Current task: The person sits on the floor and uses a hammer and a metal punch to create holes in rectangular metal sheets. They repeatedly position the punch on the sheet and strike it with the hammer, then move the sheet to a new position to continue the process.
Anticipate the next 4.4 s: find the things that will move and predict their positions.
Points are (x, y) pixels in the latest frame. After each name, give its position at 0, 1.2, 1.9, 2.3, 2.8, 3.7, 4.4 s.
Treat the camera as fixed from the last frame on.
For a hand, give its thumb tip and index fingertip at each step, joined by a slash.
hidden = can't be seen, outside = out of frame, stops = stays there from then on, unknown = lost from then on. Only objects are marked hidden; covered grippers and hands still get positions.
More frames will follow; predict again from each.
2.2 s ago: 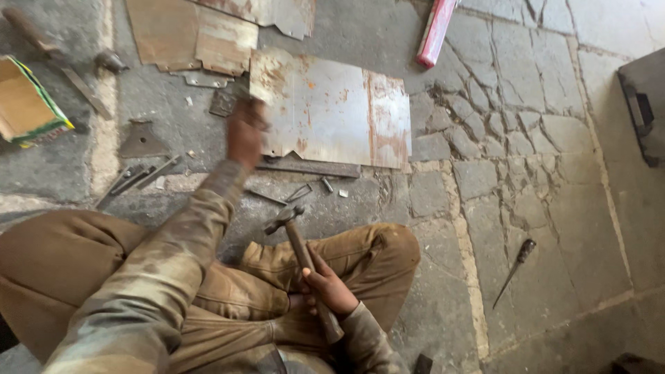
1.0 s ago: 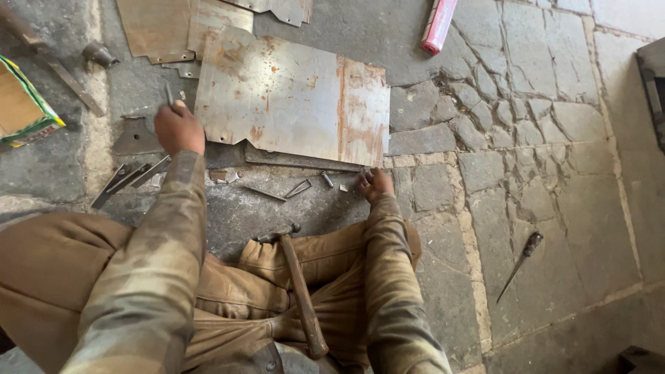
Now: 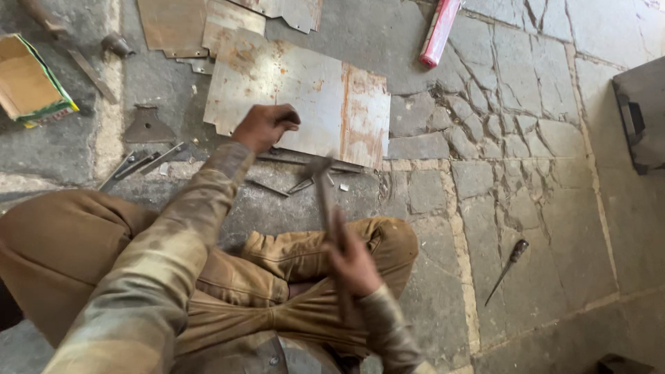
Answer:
large rusty notched metal sheet: (299, 100) (298, 104) (256, 84) (262, 90) (259, 83) stops
ball-peen hammer with wooden handle: (332, 226) (303, 272) (303, 272) (303, 272) (303, 272) (349, 154) (312, 259)
long thin metal punch: (286, 123) (212, 141) (189, 140) (226, 102) (253, 117) (291, 131) (246, 119)
left hand: (294, 126)/(296, 125) (212, 114)/(207, 115) (166, 99)/(168, 100) (219, 88)/(213, 84) (254, 106)/(251, 103) (305, 140)/(300, 132) (255, 107)/(258, 110)
right hand: (326, 250)/(342, 213) (345, 207)/(342, 204) (325, 174)/(323, 174) (333, 176)/(331, 175) (326, 222)/(321, 222) (352, 199)/(366, 154) (317, 259)/(315, 251)

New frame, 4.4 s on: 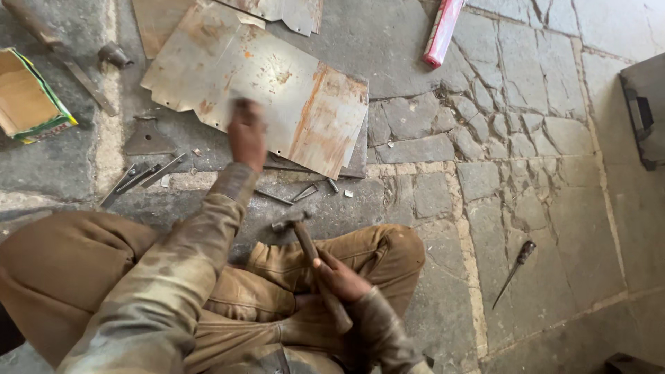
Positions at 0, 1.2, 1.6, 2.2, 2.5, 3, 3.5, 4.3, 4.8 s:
large rusty notched metal sheet: (257, 85) (273, 60) (261, 60) (261, 60) (261, 60) (261, 60) (266, 58) (299, 69) (302, 74)
ball-peen hammer with wooden handle: (316, 262) (310, 281) (310, 281) (335, 226) (359, 160) (338, 190) (308, 285) stops
long thin metal punch: (247, 123) (243, 100) (261, 114) (292, 127) (294, 130) (275, 129) (244, 142) (232, 132) (233, 134)
left hand: (256, 110)/(259, 114) (238, 86)/(234, 80) (262, 101)/(258, 100) (303, 137)/(301, 127) (304, 141)/(302, 133) (286, 122)/(287, 116) (259, 127)/(254, 134) (250, 135)/(245, 132) (248, 134)/(244, 132)
right hand: (321, 262)/(319, 253) (313, 154)/(313, 156) (321, 247)/(319, 241) (330, 246)/(345, 207) (350, 198)/(373, 151) (340, 225)/(351, 184) (355, 183)/(344, 176) (329, 157)/(324, 160) (325, 162)/(322, 164)

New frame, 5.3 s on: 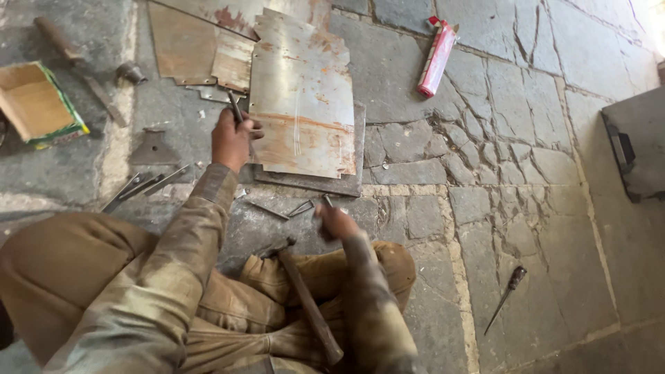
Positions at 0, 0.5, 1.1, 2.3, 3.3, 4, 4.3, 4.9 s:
large rusty notched metal sheet: (302, 95) (302, 95) (302, 95) (303, 94) (272, 95) (274, 90) stops
ball-peen hammer with wooden handle: (304, 294) (305, 291) (444, 186) (303, 290) (303, 290) (300, 278) (309, 274) (360, 169)
long thin metal punch: (241, 122) (258, 137) (301, 150) (236, 159) (182, 136) (253, 138) (272, 140) (301, 146)
left hand: (248, 122)/(246, 118) (259, 127)/(256, 125) (309, 158)/(308, 148) (247, 152)/(235, 156) (180, 119)/(184, 118) (252, 125)/(247, 123) (281, 129)/(279, 128) (308, 153)/(310, 144)
right hand: (319, 211)/(314, 221) (307, 283)/(297, 268) (381, 211)/(426, 183) (347, 176)/(341, 179) (291, 176)/(288, 180) (298, 281)/(295, 262) (302, 280)/(304, 260) (364, 214)/(381, 169)

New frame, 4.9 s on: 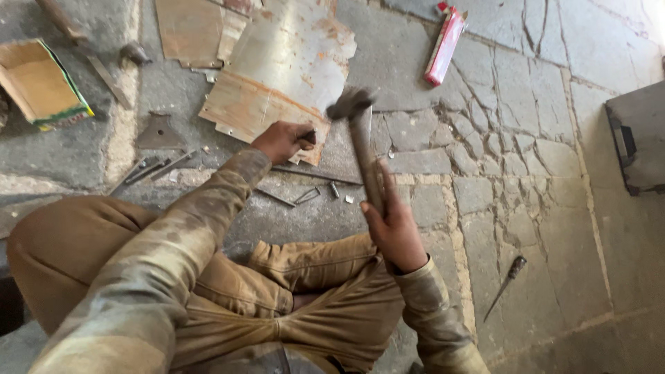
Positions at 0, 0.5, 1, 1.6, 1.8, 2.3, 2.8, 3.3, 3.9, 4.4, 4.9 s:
large rusty notched metal sheet: (281, 76) (281, 76) (280, 79) (332, 111) (331, 107) (330, 105) (338, 108) (338, 108) (338, 108) (338, 108) (332, 117)
ball-peen hammer with wooden handle: (365, 161) (330, 238) (300, 271) (300, 271) (300, 271) (300, 271) (298, 269) (301, 262) (350, 156) (342, 185) (297, 289)
long thin metal punch: (303, 137) (290, 140) (249, 170) (240, 137) (245, 136) (246, 138) (254, 120) (261, 124) (298, 128) (280, 126) (240, 143)
left hand: (311, 144)/(313, 136) (293, 134)/(299, 134) (263, 152)/(260, 160) (258, 127)/(248, 126) (258, 134)/(253, 133) (258, 135)/(256, 136) (253, 109)/(249, 106) (261, 109)/(257, 108) (305, 135)/(304, 130) (290, 131)/(294, 131) (254, 132)/(244, 136)
right hand: (367, 206)/(385, 162) (323, 248)/(331, 217) (324, 136)/(323, 135) (315, 158)/(315, 153) (308, 157)/(303, 161) (309, 158)/(301, 162) (301, 240)/(301, 234) (300, 258)/(286, 261) (349, 193)/(370, 148) (339, 218)/(351, 177) (311, 271)/(314, 277)

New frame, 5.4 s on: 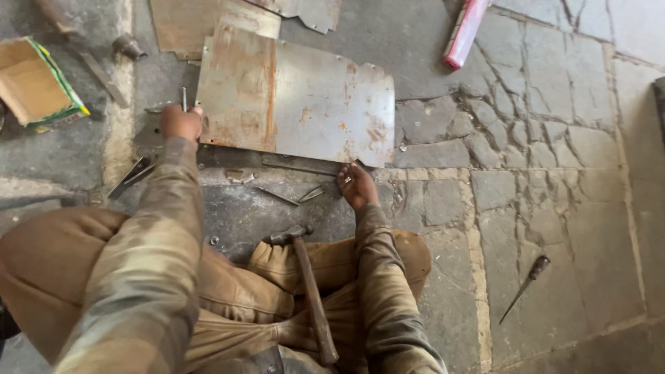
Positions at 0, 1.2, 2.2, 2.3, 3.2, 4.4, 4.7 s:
large rusty notched metal sheet: (295, 99) (291, 102) (291, 102) (291, 102) (291, 102) (247, 76) (244, 80)
ball-peen hammer with wooden handle: (311, 286) (311, 288) (525, 187) (353, 172) (318, 275) (309, 278) (309, 278)
long thin metal punch: (185, 116) (253, 120) (302, 126) (301, 129) (291, 132) (202, 149) (195, 157)
left hand: (201, 99)/(194, 105) (248, 103)/(243, 101) (316, 136)/(315, 125) (316, 138)/(319, 126) (304, 129)/(301, 128) (196, 121)/(191, 121) (185, 129)/(175, 130)
right hand: (353, 160)/(350, 159) (298, 281)/(302, 249) (392, 208)/(433, 170) (367, 206)/(390, 162) (316, 271)/(308, 256) (331, 165)/(331, 159) (333, 160)/(329, 162)

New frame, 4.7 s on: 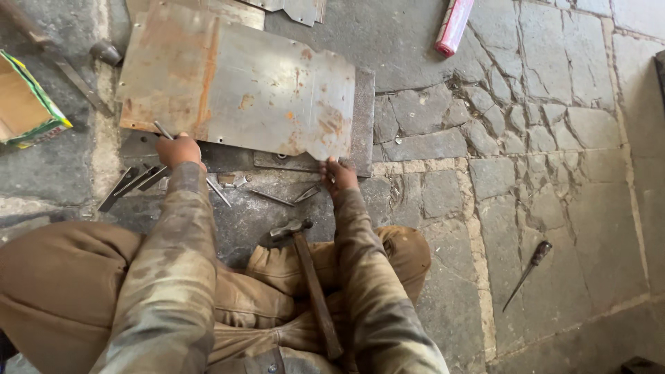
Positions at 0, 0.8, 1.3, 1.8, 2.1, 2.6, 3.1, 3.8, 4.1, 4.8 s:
large rusty notched metal sheet: (238, 83) (239, 87) (235, 91) (235, 91) (235, 91) (235, 91) (238, 79) (272, 54) (270, 55) (264, 61)
ball-peen hammer with wooden handle: (313, 279) (313, 279) (310, 282) (334, 240) (384, 183) (350, 193) (307, 273) (307, 273) (307, 273) (318, 268)
long thin metal punch: (192, 163) (192, 170) (252, 131) (286, 131) (300, 136) (286, 135) (234, 171) (207, 122) (246, 99) (268, 122)
left hand: (181, 135)/(171, 137) (177, 132)/(171, 144) (250, 119)/(246, 117) (296, 129)/(299, 131) (311, 142)/(314, 134) (295, 130)/(297, 131) (223, 126)/(212, 135) (204, 89)/(207, 93) (243, 86)/(242, 82) (274, 111)/(269, 109)
right hand: (332, 160)/(328, 161) (332, 168)/(327, 169) (302, 290)/(314, 251) (332, 272)/(341, 242) (367, 220)/(398, 176) (349, 235)/(364, 192) (358, 162)/(359, 153) (317, 154)/(316, 156) (315, 155)/(314, 161) (315, 267)/(310, 258)

